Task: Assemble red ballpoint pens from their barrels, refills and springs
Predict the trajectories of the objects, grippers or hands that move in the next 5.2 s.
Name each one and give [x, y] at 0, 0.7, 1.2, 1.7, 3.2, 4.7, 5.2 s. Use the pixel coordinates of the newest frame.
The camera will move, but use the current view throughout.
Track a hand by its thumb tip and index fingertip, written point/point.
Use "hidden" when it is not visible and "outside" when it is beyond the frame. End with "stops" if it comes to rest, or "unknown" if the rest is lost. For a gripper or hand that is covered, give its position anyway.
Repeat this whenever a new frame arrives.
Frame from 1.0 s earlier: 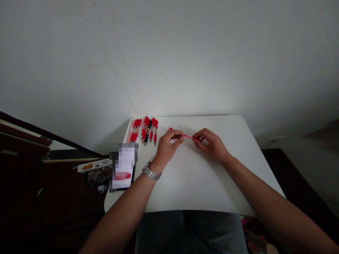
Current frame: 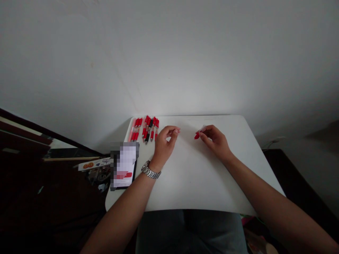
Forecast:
clear pen barrel: hidden hidden hidden hidden [163, 133] [179, 129] [183, 132]
left hand: [178, 131]/[180, 131] [164, 128]/[166, 126] [167, 132]/[166, 131] [166, 134]/[165, 136] [168, 135]/[166, 136] [180, 132]/[182, 127] [182, 133]/[180, 131]
right hand: [200, 135]/[202, 132] [201, 134]/[202, 133] [200, 134]/[202, 133] [200, 135]/[202, 133] [199, 134]/[201, 133] [196, 139]/[198, 137] [196, 141]/[196, 140]

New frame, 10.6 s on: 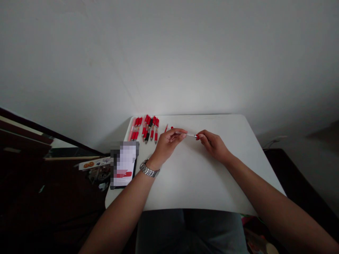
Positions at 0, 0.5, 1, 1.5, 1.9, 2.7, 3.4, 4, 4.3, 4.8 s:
silver pen tip cone: hidden hidden [176, 138] [176, 138] [175, 138] [178, 131] [169, 130] [169, 132] stops
left hand: [186, 136]/[187, 134] [188, 136]/[188, 134] [169, 126]/[170, 125] [167, 132]/[168, 130] [177, 139]/[176, 135] [180, 131]/[177, 131] [168, 130]/[168, 128] [169, 134]/[169, 131] [164, 131]/[164, 128] [162, 134]/[161, 134]

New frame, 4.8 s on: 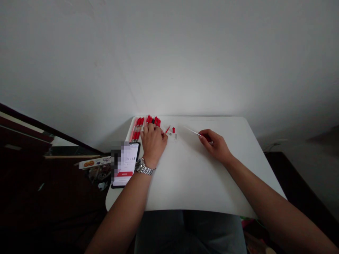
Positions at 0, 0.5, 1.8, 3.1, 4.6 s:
red ink refill: [167, 131] [163, 129] [169, 125] [172, 127] [191, 129]
left hand: [163, 134]/[163, 135] [163, 133]/[162, 135] [171, 127]/[168, 126] [174, 127]/[170, 127] [167, 127]/[166, 125]

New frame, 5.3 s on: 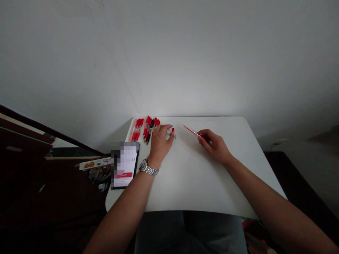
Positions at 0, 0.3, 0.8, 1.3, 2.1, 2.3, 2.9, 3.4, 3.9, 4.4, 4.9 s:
red rubber pen grip: [173, 131] [173, 131] [173, 130] [171, 126] [178, 129] [180, 129] [186, 133] [188, 131] stops
left hand: [172, 133]/[174, 127] [172, 133]/[175, 130] [173, 132]/[175, 130] [173, 127]/[171, 125] [177, 129]/[174, 127] [179, 130]/[176, 128] [185, 135]/[182, 133] [177, 130]/[177, 128] [171, 134]/[173, 129] [176, 138]/[176, 133] [176, 138]/[177, 135]

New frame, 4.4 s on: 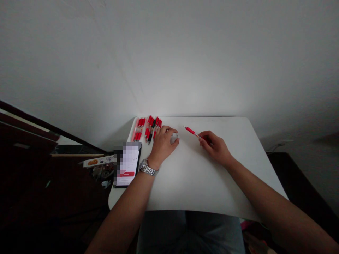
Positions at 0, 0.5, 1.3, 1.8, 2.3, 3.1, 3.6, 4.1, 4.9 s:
small metal spring: [177, 137] [178, 137] [178, 132] [180, 130] [180, 129] [181, 131] [182, 132] hidden hidden
left hand: [178, 139]/[178, 133] [178, 138]/[178, 135] [178, 132]/[175, 129] [179, 131]/[176, 129] [178, 130]/[177, 128] [179, 132]/[179, 130] [181, 133]/[181, 130] [184, 136]/[184, 133] [172, 128]/[173, 129]

